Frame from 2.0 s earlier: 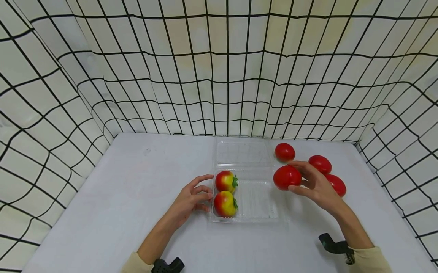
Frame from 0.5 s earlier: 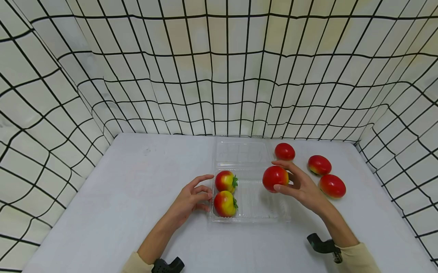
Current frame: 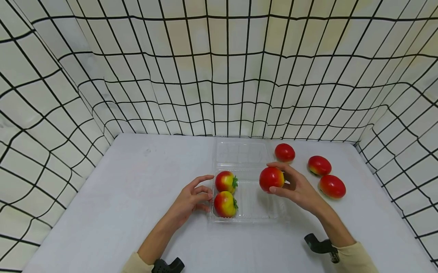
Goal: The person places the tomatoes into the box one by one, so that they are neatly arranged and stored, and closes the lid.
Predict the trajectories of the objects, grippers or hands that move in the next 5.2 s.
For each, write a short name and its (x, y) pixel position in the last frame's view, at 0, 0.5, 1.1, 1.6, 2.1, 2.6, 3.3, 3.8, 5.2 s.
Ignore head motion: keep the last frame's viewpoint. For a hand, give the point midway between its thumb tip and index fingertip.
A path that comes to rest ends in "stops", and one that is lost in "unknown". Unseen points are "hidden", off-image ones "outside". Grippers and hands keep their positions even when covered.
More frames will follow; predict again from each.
red and yellow tomato: (272, 180) (265, 180) (259, 182) (254, 184) (253, 183) (250, 183) (247, 183) stops
right hand: (260, 178) (255, 180) (250, 181) (245, 182) (244, 182) (242, 181) stops

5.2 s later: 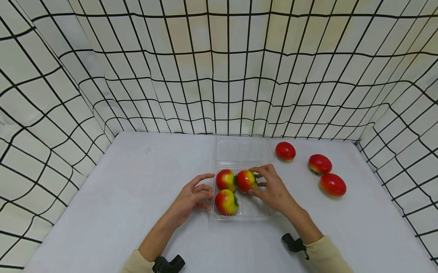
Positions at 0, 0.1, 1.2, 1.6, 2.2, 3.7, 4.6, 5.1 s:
right hand: (240, 181) (240, 181) (258, 171) (267, 169) (275, 169) (305, 169) (315, 174) (317, 178)

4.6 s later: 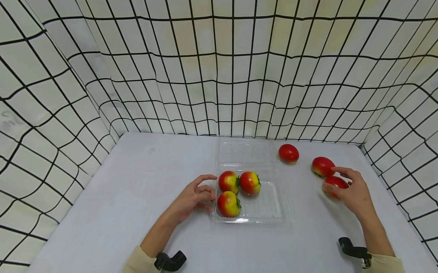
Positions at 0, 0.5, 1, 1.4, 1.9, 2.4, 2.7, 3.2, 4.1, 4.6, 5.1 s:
red and yellow tomato: (335, 187) (336, 187) (335, 187) (334, 185) (331, 180) (320, 175) (316, 175) (305, 176) (287, 178) (280, 182) (275, 185)
right hand: (319, 177) (320, 180) (321, 183) (322, 182) (321, 178) (311, 174) (305, 172) (294, 173) (278, 175) (270, 179) (264, 183)

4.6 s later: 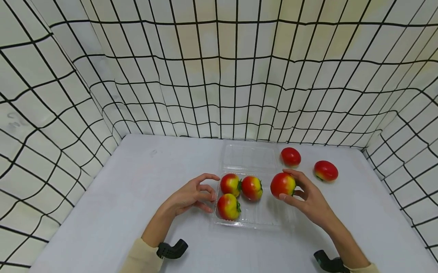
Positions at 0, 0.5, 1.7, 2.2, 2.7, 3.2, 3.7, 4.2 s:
red and yellow tomato: (283, 186) (278, 188) (267, 197) (261, 201) (258, 204) (254, 207) (251, 209) (250, 209)
right hand: (272, 183) (266, 186) (257, 193) (252, 196) (249, 199) (244, 203) (241, 206) (240, 206)

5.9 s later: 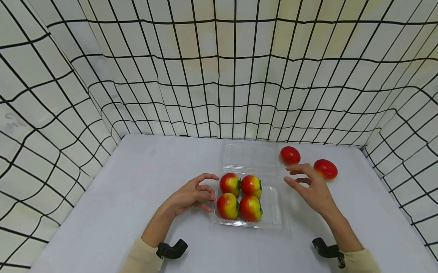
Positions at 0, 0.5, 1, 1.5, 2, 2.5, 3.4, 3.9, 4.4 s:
red and yellow tomato: (326, 169) (326, 169) (326, 169) (326, 169) (325, 169) (325, 169) (324, 170) (323, 171) (318, 173)
right hand: (277, 174) (285, 171) (292, 167) (305, 164) (314, 165) (316, 169) (316, 169) (316, 168) (309, 169)

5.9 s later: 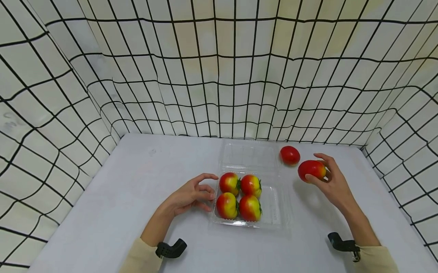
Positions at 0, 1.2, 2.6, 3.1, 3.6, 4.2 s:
red and yellow tomato: (312, 171) (302, 171) (291, 172) (285, 174) (279, 178) (276, 181)
right hand: (300, 165) (288, 168) (281, 170) (276, 172) (271, 176) (267, 179)

